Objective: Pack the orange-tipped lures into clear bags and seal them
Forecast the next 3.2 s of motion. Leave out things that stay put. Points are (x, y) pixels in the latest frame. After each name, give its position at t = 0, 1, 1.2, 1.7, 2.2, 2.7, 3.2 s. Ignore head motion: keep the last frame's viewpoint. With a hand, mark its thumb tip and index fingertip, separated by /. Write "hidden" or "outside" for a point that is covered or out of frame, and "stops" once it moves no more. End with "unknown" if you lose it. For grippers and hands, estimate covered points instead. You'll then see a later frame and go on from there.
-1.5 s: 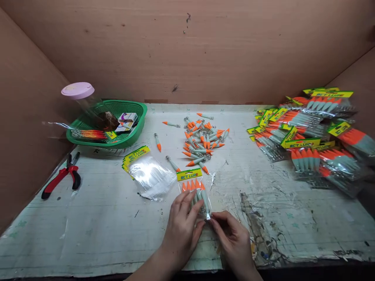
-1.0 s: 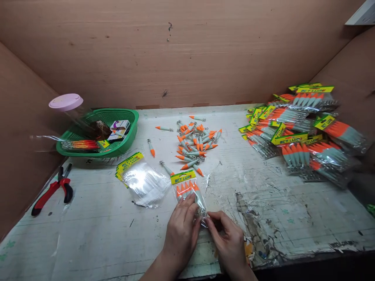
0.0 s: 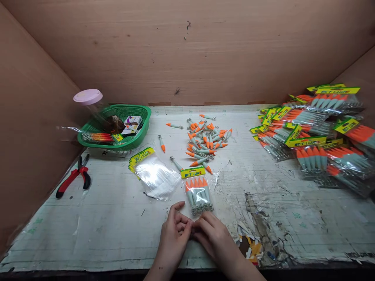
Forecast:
left hand: (192, 219)/(184, 204) (194, 221)/(185, 207) (193, 221)/(186, 209) (193, 229)/(202, 219) (194, 227)/(201, 231) (187, 230)/(194, 234) (187, 215)/(190, 221)
right hand: (197, 228)/(194, 233) (199, 238)/(200, 246) (262, 205)/(256, 209) (223, 218)/(211, 213) (224, 231)/(211, 226) (221, 228)/(215, 228) (216, 211)/(214, 218)

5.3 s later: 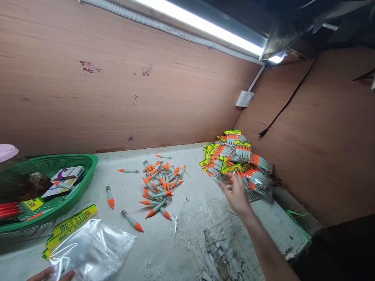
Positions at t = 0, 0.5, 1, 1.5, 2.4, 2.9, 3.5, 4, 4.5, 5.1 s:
clear lure bag with yellow header: hidden (82, 239) (66, 241) (96, 239) (121, 228) (122, 230) (137, 233) (137, 238) (108, 239) (120, 236)
orange-tipped lure: (132, 222) (132, 222) (133, 221) (157, 233) (147, 249) (151, 249) (137, 238) (137, 234) (102, 234) (112, 235)
orange-tipped lure: (155, 209) (155, 209) (155, 209) (155, 209) (155, 209) (155, 209) hidden hidden hidden (161, 231)
right hand: (220, 179)/(224, 175) (158, 273)/(159, 249) (136, 230)/(136, 229) (159, 237)/(151, 242) (163, 276)/(153, 269) (166, 274)/(148, 277) (154, 259)/(136, 254) (163, 239)/(168, 227) (151, 213)/(147, 220) (167, 231)/(162, 234)

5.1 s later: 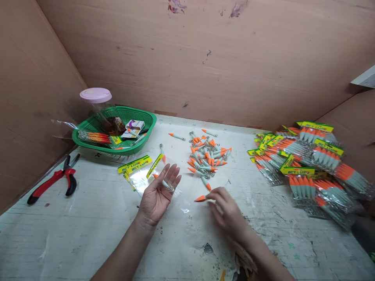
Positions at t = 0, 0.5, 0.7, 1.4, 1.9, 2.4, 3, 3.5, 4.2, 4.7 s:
clear lure bag with yellow header: (170, 186) (170, 189) (170, 188) (179, 190) (183, 191) (172, 187) (167, 183) (165, 182) (169, 186) (177, 193)
orange-tipped lure: (164, 183) (166, 185) (166, 184) (175, 189) (180, 193) (166, 187) (161, 182) (161, 183) (165, 185) (173, 191)
orange-tipped lure: (205, 198) (209, 192) (209, 191) (193, 206) (185, 189) (170, 182) (164, 178) (164, 179) (169, 181) (177, 186)
orange-tipped lure: hidden hidden hidden hidden hidden hidden (211, 205) (237, 254) (234, 237) (214, 227)
orange-tipped lure: (206, 183) (206, 183) (206, 183) (206, 183) (206, 183) (203, 190) (200, 198) (202, 210) stops
orange-tipped lure: hidden hidden hidden hidden hidden (208, 158) (234, 183) (243, 189) stops
left hand: (163, 175)/(167, 164) (165, 177)/(169, 166) (164, 176)/(168, 165) (174, 176)/(183, 172) (180, 180)/(189, 176) (166, 176)/(170, 168) (159, 173)/(162, 163) (158, 173)/(162, 163) (163, 175)/(168, 166) (175, 179)/(180, 172)
right hand: (213, 201)/(206, 201) (222, 207)/(214, 203) (219, 204)/(211, 199) (211, 229)/(200, 226) (204, 211)/(194, 201) (198, 171)/(196, 172) (241, 175)/(237, 178) (247, 215)/(244, 208) (253, 267)/(240, 250) (235, 260)/(222, 251)

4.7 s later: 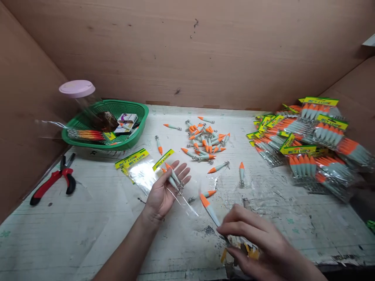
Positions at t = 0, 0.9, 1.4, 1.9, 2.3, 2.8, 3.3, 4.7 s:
clear lure bag with yellow header: (175, 182) (183, 182) (183, 187) (182, 186) (184, 186) (184, 183) (184, 184) (177, 178)
orange-tipped lure: (171, 180) (179, 185) (180, 187) (178, 188) (180, 188) (179, 187) (180, 187) (171, 181)
orange-tipped lure: (174, 176) (183, 181) (184, 184) (183, 184) (184, 185) (183, 184) (184, 182) (174, 177)
orange-tipped lure: (210, 212) (189, 180) (187, 180) (189, 180) (185, 179) (187, 179) (188, 178) (175, 171)
left hand: (172, 169)/(177, 162) (179, 173)/(185, 165) (180, 173)/(183, 166) (180, 173)/(182, 165) (181, 173)/(184, 166) (181, 173)/(186, 165) (181, 172)/(186, 166) (169, 167)/(172, 159)
right hand: (233, 240)/(219, 233) (209, 202)/(197, 191) (209, 194)/(202, 187) (209, 195)/(203, 193) (211, 200)/(204, 195) (195, 201)/(193, 204) (195, 202)/(190, 203) (204, 205)/(201, 202)

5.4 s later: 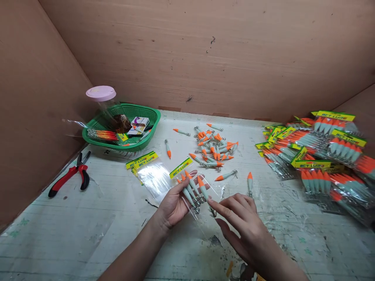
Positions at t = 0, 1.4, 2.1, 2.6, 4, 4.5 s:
clear lure bag with yellow header: (194, 190) (198, 190) (190, 187) (190, 188) (204, 201) (207, 203)
orange-tipped lure: (187, 194) (194, 196) (187, 191) (185, 194) (198, 207) (199, 207)
orange-tipped lure: (191, 190) (198, 193) (191, 188) (189, 191) (202, 205) (203, 207)
orange-tipped lure: (193, 185) (202, 190) (194, 185) (192, 188) (207, 204) (208, 206)
orange-tipped lure: (205, 192) (206, 187) (198, 181) (197, 184) (212, 202) (213, 205)
orange-tipped lure: (250, 183) (250, 183) (250, 182) hidden (218, 200) (220, 204)
left hand: (190, 178)/(195, 172) (197, 184)/(205, 181) (191, 180)/(194, 174) (192, 180)/(194, 175) (214, 199)/(213, 197) (215, 202)/(214, 200)
right hand: (222, 218)/(210, 206) (209, 218)/(209, 227) (249, 195)/(245, 192) unknown

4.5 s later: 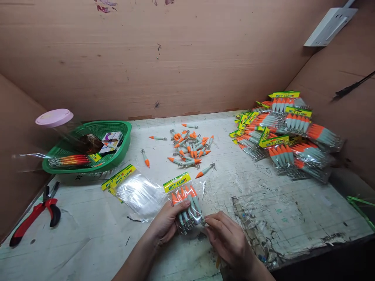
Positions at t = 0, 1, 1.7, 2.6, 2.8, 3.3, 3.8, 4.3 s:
clear lure bag with yellow header: (185, 204) (185, 206) (187, 205) (184, 204) (185, 204) (185, 206) (188, 216) (191, 218)
orange-tipped lure: (178, 210) hidden hidden (178, 210) (179, 211) (178, 212) (181, 222) (183, 221)
orange-tipped lure: (183, 208) hidden hidden (182, 208) (183, 209) (182, 210) (185, 220) (187, 220)
orange-tipped lure: (187, 205) hidden hidden (186, 205) (187, 206) (186, 209) (189, 218) (191, 218)
orange-tipped lure: (192, 204) hidden hidden (190, 203) (191, 204) (190, 207) (193, 216) (196, 217)
orange-tipped lure: (196, 201) hidden hidden (194, 201) (194, 202) (194, 204) (197, 214) (200, 216)
left hand: (192, 201)/(193, 198) (197, 227)/(200, 204) (186, 235)/(182, 206) (183, 238)/(175, 214) (183, 239)/(174, 214) (174, 244)/(175, 220) (180, 261)/(191, 259) (180, 243)/(183, 249)
right hand: (212, 228)/(203, 223) (206, 225)/(204, 232) (210, 229)/(208, 232) (189, 247)/(187, 252) (189, 248)/(190, 257) (257, 200)/(251, 195) (216, 246)/(207, 248) (209, 235)/(209, 243)

